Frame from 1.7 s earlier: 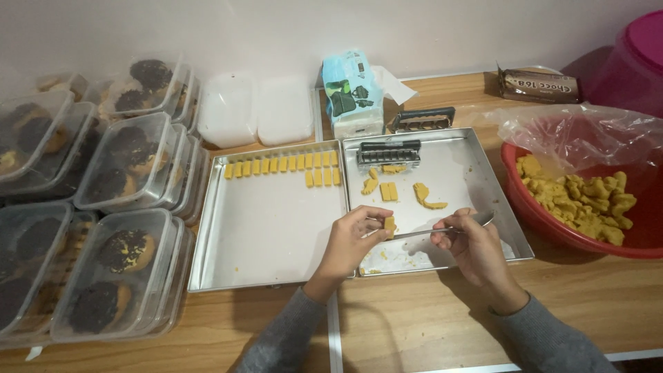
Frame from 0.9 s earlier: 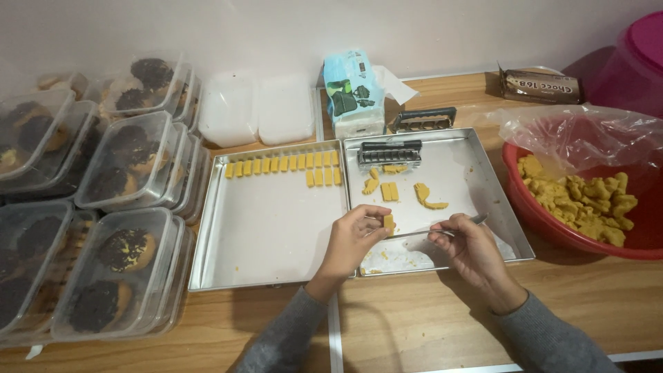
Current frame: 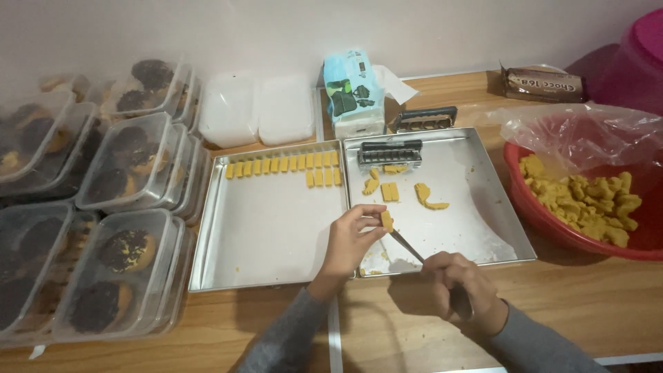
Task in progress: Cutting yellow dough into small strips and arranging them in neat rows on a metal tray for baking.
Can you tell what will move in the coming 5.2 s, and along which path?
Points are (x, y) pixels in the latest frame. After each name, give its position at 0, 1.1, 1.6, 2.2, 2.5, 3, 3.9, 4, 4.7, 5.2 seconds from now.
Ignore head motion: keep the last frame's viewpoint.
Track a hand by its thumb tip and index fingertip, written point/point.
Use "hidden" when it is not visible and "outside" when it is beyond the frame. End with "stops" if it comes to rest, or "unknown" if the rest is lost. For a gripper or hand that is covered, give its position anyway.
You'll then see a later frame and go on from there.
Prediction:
metal spoon: (429, 266) (437, 268) (451, 236) (442, 236) (435, 229) (444, 219) (435, 217) stops
yellow dough strip: (387, 221) (388, 222) (390, 226) (386, 224) (383, 222) (325, 197) (296, 180) stops
left hand: (388, 229)/(386, 212) (385, 221)/(387, 212) (394, 238)/(390, 212) (380, 220)/(380, 202) (382, 222)/(376, 200) (326, 192)/(318, 177) (301, 179)/(298, 172) (301, 177)/(300, 171) (292, 172)/(298, 171) (304, 189)/(301, 171)
right hand: (439, 283)/(447, 279) (450, 268)/(460, 258) (459, 227)/(472, 227) (460, 244)/(463, 251) (453, 243)/(448, 235) (457, 227)/(452, 217) (448, 216)/(446, 212) stops

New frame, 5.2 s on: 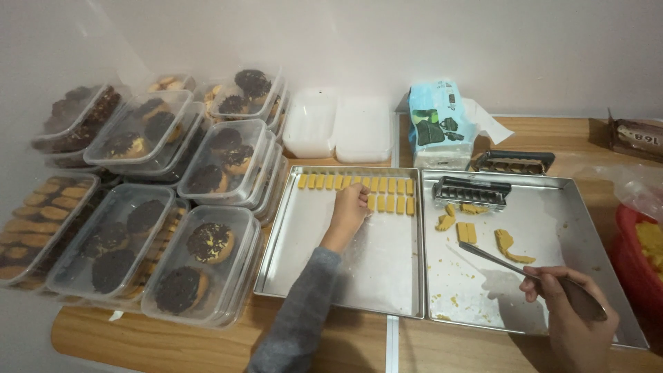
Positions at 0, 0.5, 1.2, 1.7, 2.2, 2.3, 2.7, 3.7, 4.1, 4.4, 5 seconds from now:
metal spoon: (528, 276) (527, 275) (528, 274) (555, 267) (603, 254) (609, 243) (564, 207) (530, 217) (525, 219) stops
left hand: (370, 212)/(370, 194) (373, 212)/(372, 196) (366, 207)/(372, 194) (352, 208)/(364, 201) (437, 257)/(444, 253) (447, 266)/(454, 259) (456, 288)/(461, 284) (434, 290)/(441, 303) stops
right hand: (546, 272)/(540, 273) (545, 277)/(540, 272) (544, 271)/(539, 270) (569, 268)/(568, 264) (614, 254)/(620, 263) (614, 256)/(642, 264) (563, 196)/(576, 200) (539, 210)/(544, 210) (536, 213)/(538, 215) stops

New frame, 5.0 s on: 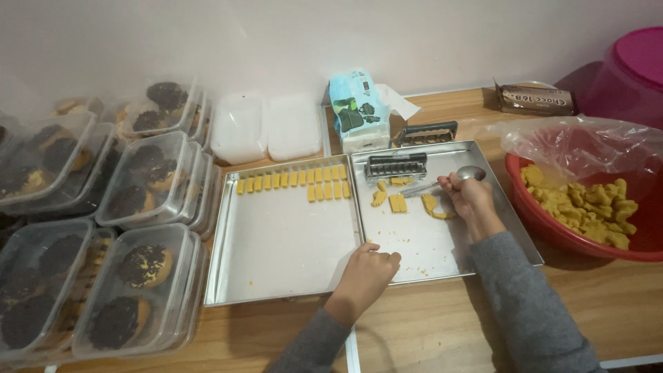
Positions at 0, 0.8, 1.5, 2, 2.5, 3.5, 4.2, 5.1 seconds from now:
metal spoon: (442, 183) (443, 185) (443, 187) (442, 188) (437, 190) hidden (436, 224) (426, 238)
yellow dough strip: (402, 203) (402, 204) (404, 210) (404, 220) (400, 222) (391, 227) (384, 226) (373, 222)
left hand: (374, 265)/(385, 270) (373, 263)/(384, 273) (378, 264)/(386, 268) (393, 248)/(395, 241) (408, 232)/(404, 217) (387, 227)/(381, 220) (381, 224)/(377, 219) (370, 218)/(368, 209)
right hand: (449, 177)/(451, 177) (447, 177)/(447, 176) (447, 181)/(449, 178) (444, 179)/(441, 181) (440, 179)/(435, 183) (392, 240)/(395, 210) (420, 218)/(411, 211) (413, 238)/(409, 226)

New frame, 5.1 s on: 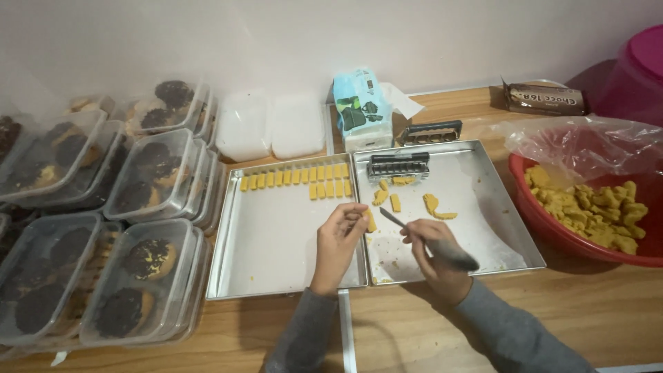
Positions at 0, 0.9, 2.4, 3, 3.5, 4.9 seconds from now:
metal spoon: (423, 237) (414, 263) (420, 260) (412, 259) (415, 260) (424, 261)
left hand: (367, 217)/(365, 207) (379, 229)/(377, 211) stops
right hand: (410, 237)/(406, 225) (408, 257)/(402, 249) (408, 254)/(409, 244) (402, 254)/(397, 251) (408, 259)/(403, 250) (418, 255)/(413, 246)

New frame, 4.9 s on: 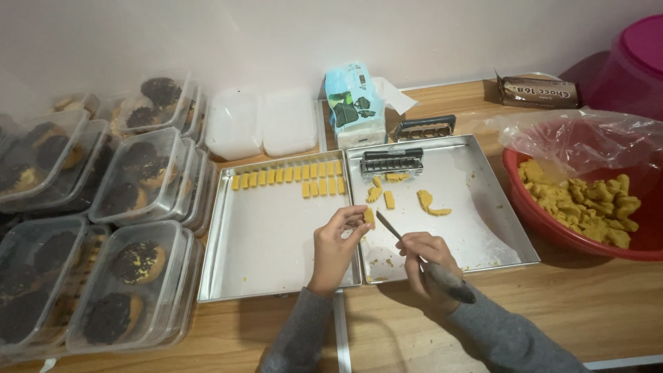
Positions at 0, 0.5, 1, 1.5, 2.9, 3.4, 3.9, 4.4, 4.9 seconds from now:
metal spoon: (418, 257) (417, 259) (421, 256) (441, 203) (427, 213) (428, 212) (428, 213) (427, 214) (437, 207)
yellow dough strip: (369, 218) (370, 218) (372, 220) (369, 220) (398, 249) stops
left hand: (370, 226)/(366, 207) (372, 228)/(368, 209) (373, 229)/(370, 211) (372, 223)/(364, 211) (404, 249)/(404, 240) (405, 250)/(403, 240) (402, 246)/(401, 236) (402, 246)/(401, 236) (405, 250)/(406, 241)
right hand: (412, 251)/(407, 242) (413, 253)/(406, 246) (413, 260)/(406, 245) (440, 196)/(434, 200) (422, 205)/(418, 200) (423, 206)/(422, 201) (421, 206)/(422, 201) (420, 205)/(421, 202) (430, 199)/(431, 197)

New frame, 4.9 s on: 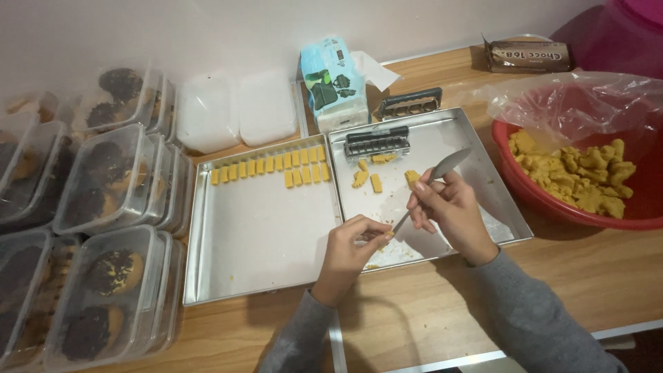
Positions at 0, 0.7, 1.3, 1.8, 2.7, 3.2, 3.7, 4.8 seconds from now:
metal spoon: (425, 191) (448, 179) (433, 181) (428, 185) (414, 200) (411, 203) (411, 204) (394, 251)
yellow dough strip: (387, 236) (379, 232) (369, 218) (362, 215) (362, 217) (361, 217) stops
left hand: (394, 239)/(394, 229) (381, 228)/(382, 218) (372, 222)/(360, 200) (364, 217)/(350, 198) (365, 216)/(338, 193) (364, 216)/(339, 194) (361, 215)/(338, 194) (361, 213)/(351, 203)
right hand: (417, 183)/(419, 181) (446, 163)/(448, 161) (443, 171)/(424, 177) (439, 180)/(429, 182) (426, 200)/(421, 201) (424, 204)/(420, 202) (423, 207)/(419, 205) (395, 245)/(373, 234)

